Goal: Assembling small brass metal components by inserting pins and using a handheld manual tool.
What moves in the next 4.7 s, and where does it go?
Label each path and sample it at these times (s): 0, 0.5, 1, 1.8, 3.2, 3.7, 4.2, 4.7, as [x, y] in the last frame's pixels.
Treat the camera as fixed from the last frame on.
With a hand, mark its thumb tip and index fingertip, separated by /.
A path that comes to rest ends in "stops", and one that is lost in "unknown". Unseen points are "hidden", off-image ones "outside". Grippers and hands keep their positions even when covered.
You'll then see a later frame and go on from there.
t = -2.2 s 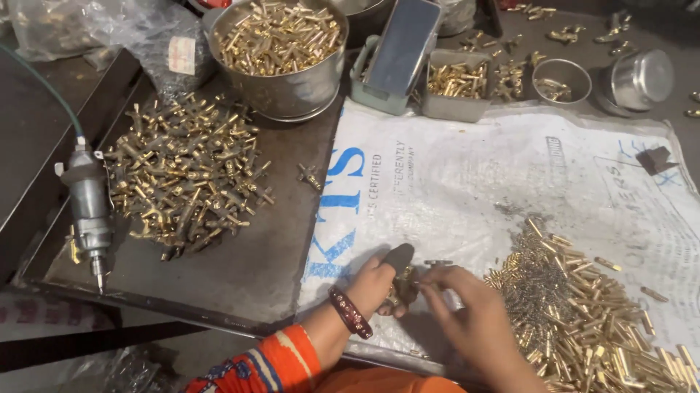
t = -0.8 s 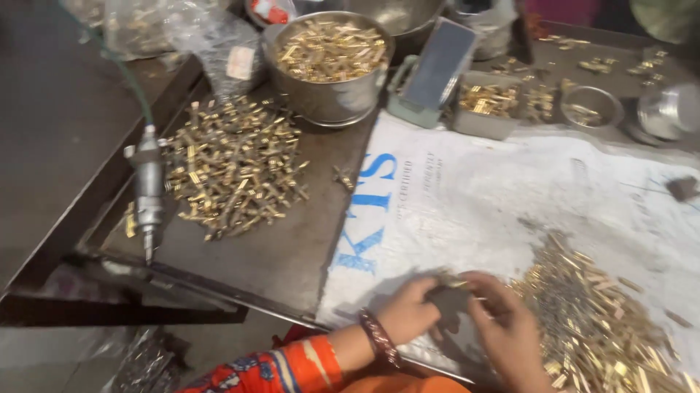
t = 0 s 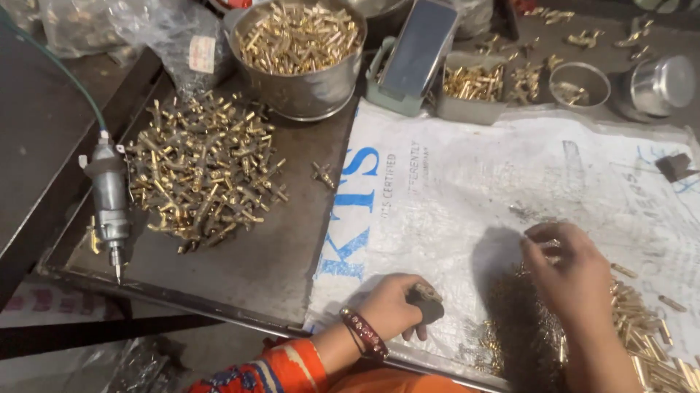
brass T-shaped fitting: [424, 293] [426, 297] [386, 258] [430, 300] [397, 277] [405, 286] [409, 299] hidden
left hand: [422, 313]/[438, 300] [428, 314]/[438, 311] [404, 266]/[403, 249] [435, 316]/[441, 309] [390, 239]/[408, 280] [406, 252]/[416, 286] [412, 270]/[418, 283] [215, 183]/[183, 161]
right hand: [520, 246]/[522, 237] [444, 304]/[445, 291] [581, 248]/[577, 238] [455, 296]/[445, 286] [507, 272]/[508, 261] [436, 288]/[430, 277] [422, 299]/[428, 294] [501, 326]/[503, 318]

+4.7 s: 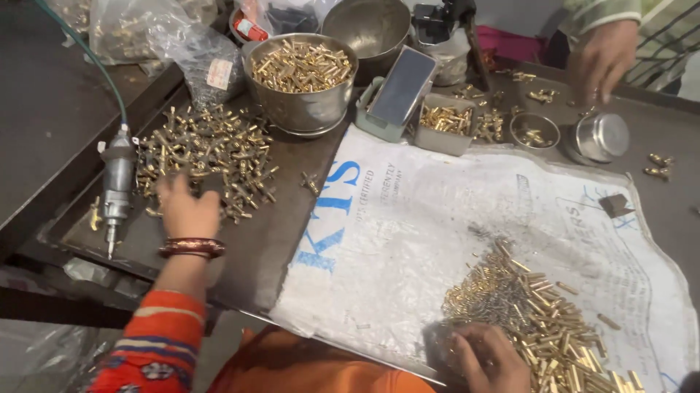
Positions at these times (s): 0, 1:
left hand: [212, 187]/[185, 165] [426, 144]/[411, 120]
right hand: [455, 339]/[458, 332] [443, 151]/[456, 141]

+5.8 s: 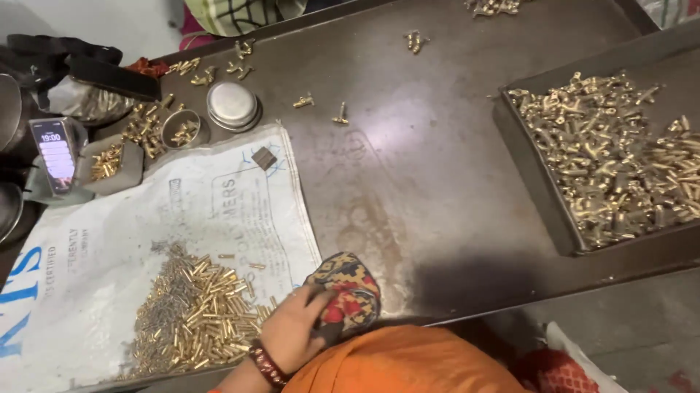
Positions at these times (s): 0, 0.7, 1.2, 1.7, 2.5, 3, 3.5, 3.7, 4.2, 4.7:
red-handled hand tool: hidden [387, 240] [428, 263] [414, 241] [583, 242] [635, 236] [639, 216] [634, 209] [647, 212] [556, 250]
patterned cloth pad: [346, 290] [372, 278] hidden hidden hidden hidden hidden hidden hidden hidden
brass T-shaped fitting: hidden hidden hidden hidden hidden hidden [554, 157] [572, 178] hidden hidden
left hand: [327, 334]/[326, 288] [347, 230]/[369, 239] [389, 271]/[412, 272] [411, 267]/[409, 248] [574, 248]/[590, 245] [543, 168]/[554, 143] [536, 161]/[542, 151] [566, 172]/[568, 164] [612, 198]/[625, 177] [647, 163]/[669, 159]

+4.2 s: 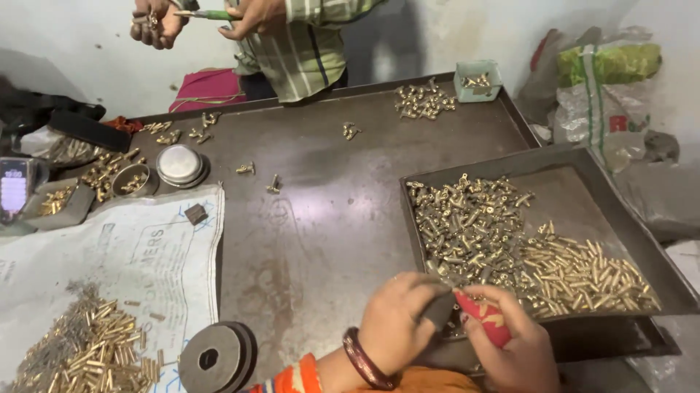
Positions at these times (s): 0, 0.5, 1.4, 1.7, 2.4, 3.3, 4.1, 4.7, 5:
red-handled hand tool: [481, 317] [399, 345] [458, 330] [526, 296] [502, 271] [498, 273] [467, 314] [436, 347] [464, 353]
brass T-shaped fitting: hidden hidden hidden [434, 281] [378, 285] stops
brass T-shaped fitting: hidden hidden hidden hidden hidden hidden [425, 273] [430, 287] [466, 293]
left hand: [431, 302]/[440, 284] [430, 278]/[451, 276] [441, 284]/[451, 278] [433, 283]/[442, 271] [433, 290]/[445, 284] [429, 293]/[440, 290] [416, 270]/[428, 270] [447, 243]/[473, 256] [476, 261]/[498, 263]
right hand: [467, 322]/[468, 293] [391, 338]/[386, 332] [444, 346]/[440, 333] [506, 316]/[501, 304] [485, 285]/[494, 276] [486, 296]/[504, 278] [469, 334]/[472, 303] [422, 352]/[419, 359] [445, 361]/[436, 362]

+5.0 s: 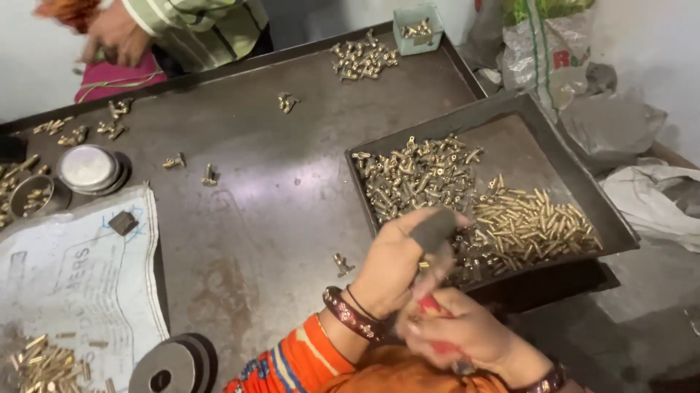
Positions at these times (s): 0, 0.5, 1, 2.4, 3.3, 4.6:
red-handled hand tool: [433, 314] [483, 272] [444, 198] [428, 286] [449, 233] [441, 314]
brass T-shaped fitting: [427, 262] [388, 259] hidden [350, 302] stops
brass T-shaped fitting: hidden hidden hidden [422, 245] hidden [297, 274]
left hand: [436, 225]/[458, 224] [383, 262]/[388, 245] [367, 247]/[379, 241] [415, 220]/[425, 206] [368, 255]/[378, 237] [418, 235]/[435, 237]
right hand: [416, 325]/[408, 327] [476, 291]/[465, 287] [444, 215]/[454, 209] [428, 288]/[429, 285] [449, 250]/[458, 236] [435, 331]/[431, 338]

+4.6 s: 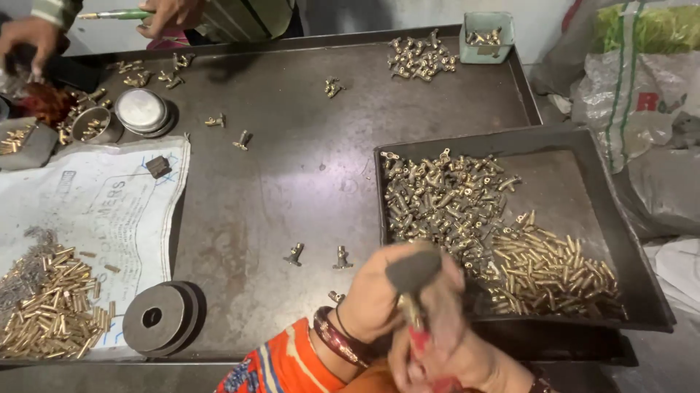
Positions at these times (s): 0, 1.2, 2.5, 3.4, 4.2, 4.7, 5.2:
red-handled hand tool: [420, 338] [442, 253] [431, 294] [432, 294] [399, 305] [408, 348] [470, 190]
brass T-shaped fitting: [408, 300] [412, 260] [411, 277] [390, 261] [386, 287] [385, 305] hidden
left hand: [415, 253]/[432, 260] [390, 258]/[403, 243] [394, 264]/[407, 252] [377, 251]/[391, 245] [367, 232]/[394, 253] [397, 249]/[417, 254] [374, 259]/[386, 240]
right hand: [408, 353]/[403, 359] [429, 271]/[426, 253] [420, 303]/[419, 294] [428, 302]/[427, 291] [401, 304]/[409, 296] [385, 346]/[387, 352] [464, 210]/[473, 196]

